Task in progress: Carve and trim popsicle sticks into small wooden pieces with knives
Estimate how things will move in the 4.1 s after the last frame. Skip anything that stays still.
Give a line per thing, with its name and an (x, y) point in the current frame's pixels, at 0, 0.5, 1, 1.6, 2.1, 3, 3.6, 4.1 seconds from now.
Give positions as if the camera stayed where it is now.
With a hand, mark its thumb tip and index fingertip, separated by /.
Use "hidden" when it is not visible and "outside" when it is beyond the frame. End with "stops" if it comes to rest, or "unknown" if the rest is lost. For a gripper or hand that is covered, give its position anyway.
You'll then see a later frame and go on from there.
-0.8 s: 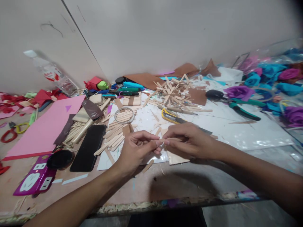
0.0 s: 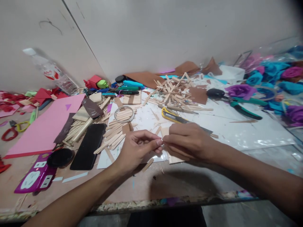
left hand: (164, 141)/(161, 142) (156, 144)/(163, 141) (157, 147)/(165, 143) (160, 144)/(160, 142) (163, 145)/(158, 146) (161, 145)/(157, 147) (160, 145)/(159, 143) (155, 145)/(160, 142)
right hand: (167, 144)/(167, 146) (166, 142)/(163, 140) (167, 143)/(164, 142) (167, 144)/(162, 141) (167, 146)/(163, 143) stops

